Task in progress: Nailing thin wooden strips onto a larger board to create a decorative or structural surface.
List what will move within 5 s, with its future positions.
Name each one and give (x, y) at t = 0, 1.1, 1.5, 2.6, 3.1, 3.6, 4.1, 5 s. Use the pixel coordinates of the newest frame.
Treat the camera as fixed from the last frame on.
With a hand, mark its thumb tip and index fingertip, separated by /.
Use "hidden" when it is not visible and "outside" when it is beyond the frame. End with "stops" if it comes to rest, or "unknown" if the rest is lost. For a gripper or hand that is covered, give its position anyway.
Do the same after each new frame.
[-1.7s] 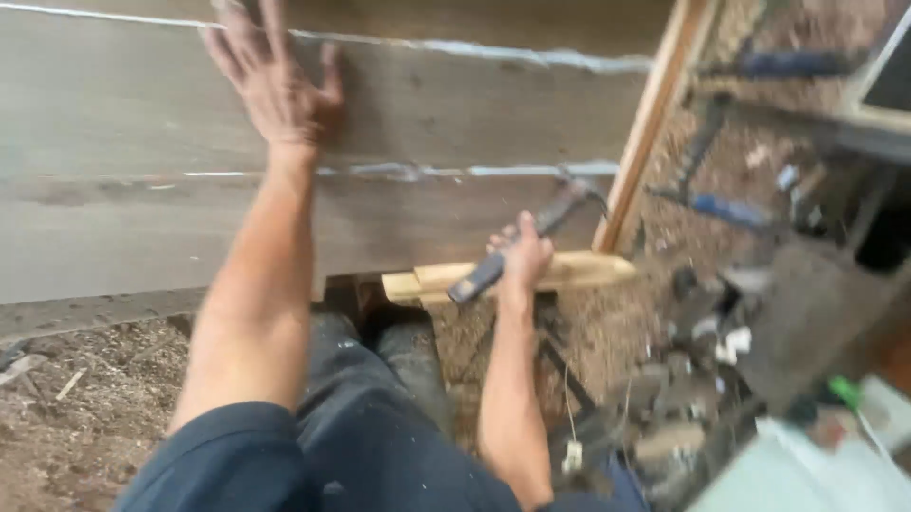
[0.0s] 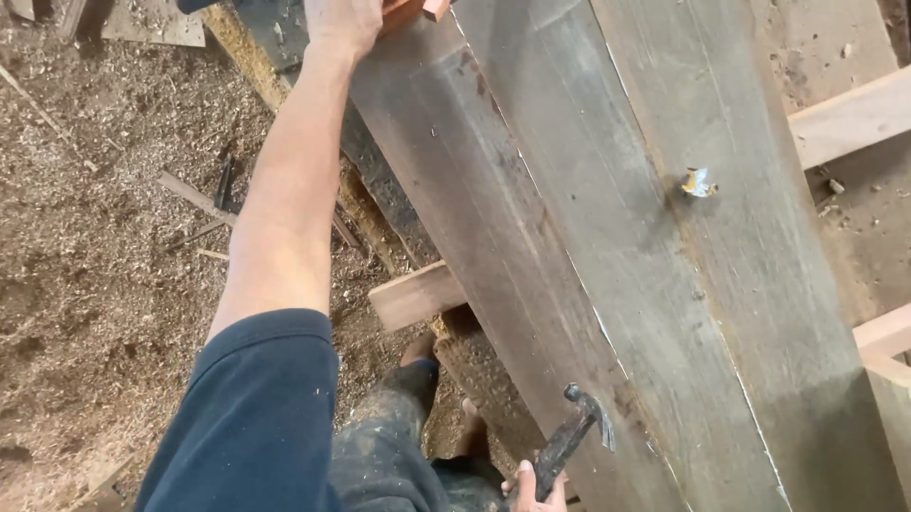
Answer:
claw hammer: (565, 444) (541, 356) (536, 331) (538, 324) (534, 321) (513, 420) outside outside
thin reddish wooden strip: hidden hidden hidden outside outside (699, 295) (691, 301) (636, 336)
left hand: outside/(370, 10) outside outside outside outside (568, 346)/(607, 302) (654, 361)/(685, 331) outside
right hand: (529, 464)/(538, 454) (516, 353)/(541, 370) (517, 321)/(537, 345) (516, 318)/(537, 342) (514, 312)/(532, 334) (489, 417)/(503, 429) outside outside

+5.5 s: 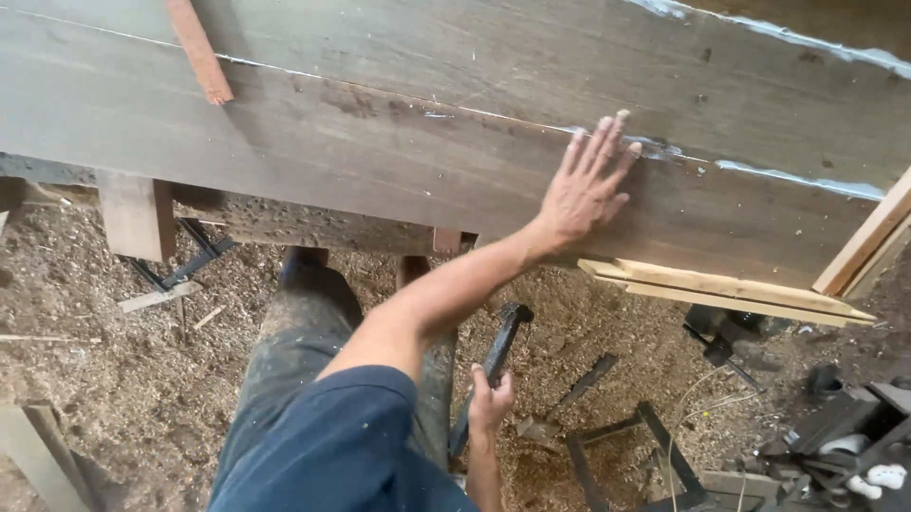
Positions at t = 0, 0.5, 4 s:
left hand: (622, 197)/(630, 140) (329, 76)/(258, 26) outside

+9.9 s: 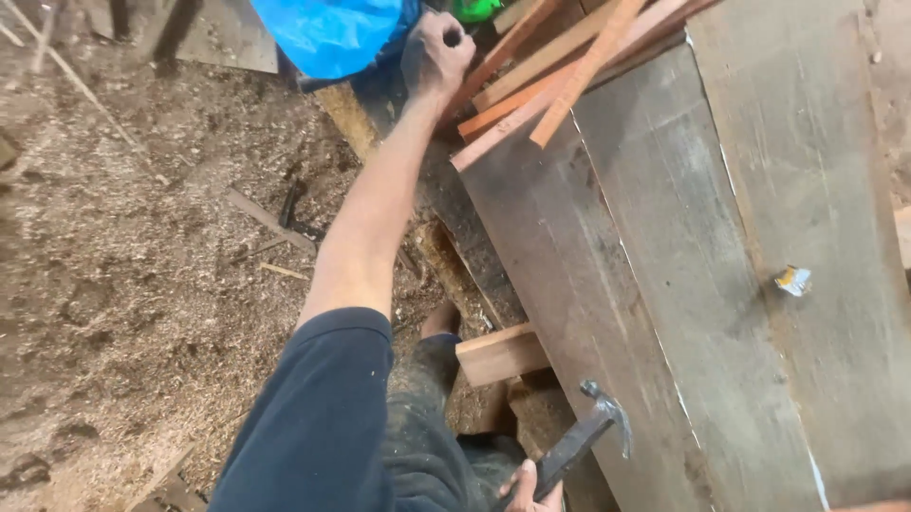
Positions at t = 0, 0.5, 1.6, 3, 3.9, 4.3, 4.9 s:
claw hammer: (623, 468) (673, 458) outside outside outside (631, 507) (591, 440)
thin reddish wooden strip: (875, 506) hidden outside outside stops
left hand: (463, 38)/(460, 45) (625, 314)/(628, 278) (906, 507)/outside (879, 500)/outside (775, 485)/(801, 476) (545, 222)/(551, 205) (458, 41)/(450, 40)

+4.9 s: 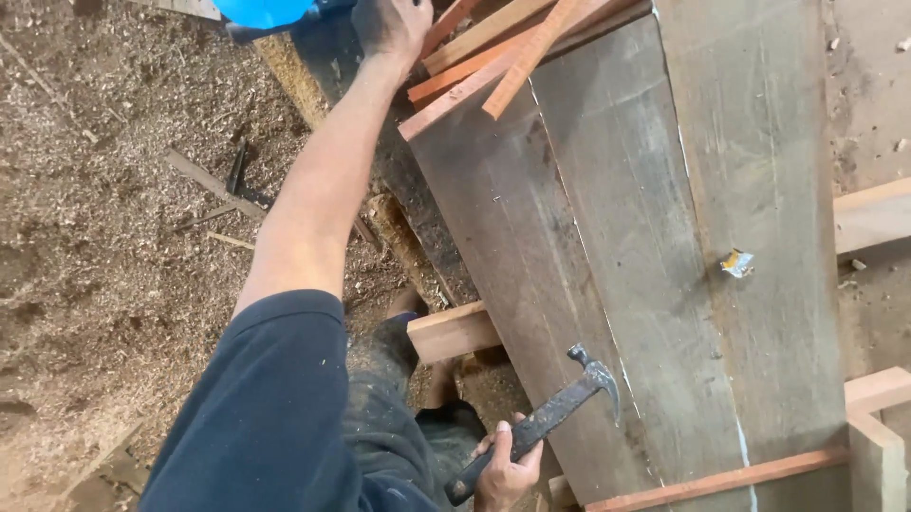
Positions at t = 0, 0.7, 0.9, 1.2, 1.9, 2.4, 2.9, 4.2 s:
claw hammer: (544, 420) (551, 492) outside outside outside outside outside (520, 433)
left hand: outside (568, 304)/(579, 298) (647, 450)/(656, 449) outside (697, 506)/outside (659, 473)/(700, 481) (655, 473)/(697, 477) (384, 26)/(371, 5)
right hand: (507, 423)/(516, 418) (518, 496)/(525, 489) outside outside outside outside outside (491, 434)/(530, 429)

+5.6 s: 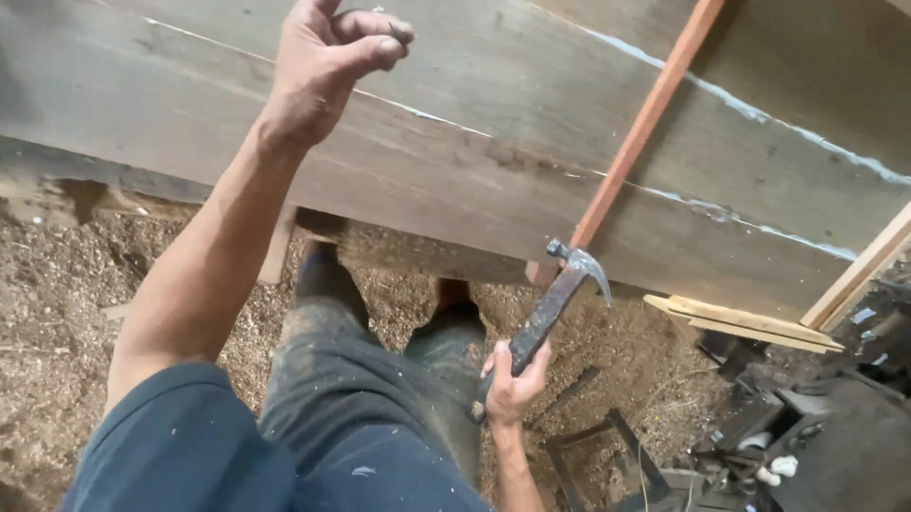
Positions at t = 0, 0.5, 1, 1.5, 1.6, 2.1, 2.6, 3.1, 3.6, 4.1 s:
claw hammer: (541, 320) (498, 323) (320, 268) (343, 257) (366, 253) (588, 307) (685, 316) (756, 188) (885, 177) (728, 155)
left hand: (398, 59)/outside (190, 62)/(148, 17) outside outside outside (530, 279)/(541, 263) (615, 202)/(621, 189) (677, 91)/(711, 54) (631, 87)/(664, 42) (613, 103)/(650, 49)
right hand: (506, 351)/(530, 331) (472, 348)/(498, 319) (299, 306)/(330, 266) (310, 310)/(354, 271) (331, 307)/(372, 269) (546, 338)/(574, 317) (652, 336)/(666, 323) (715, 234)/(779, 206) (766, 221)/(860, 223) (701, 202)/(752, 167)

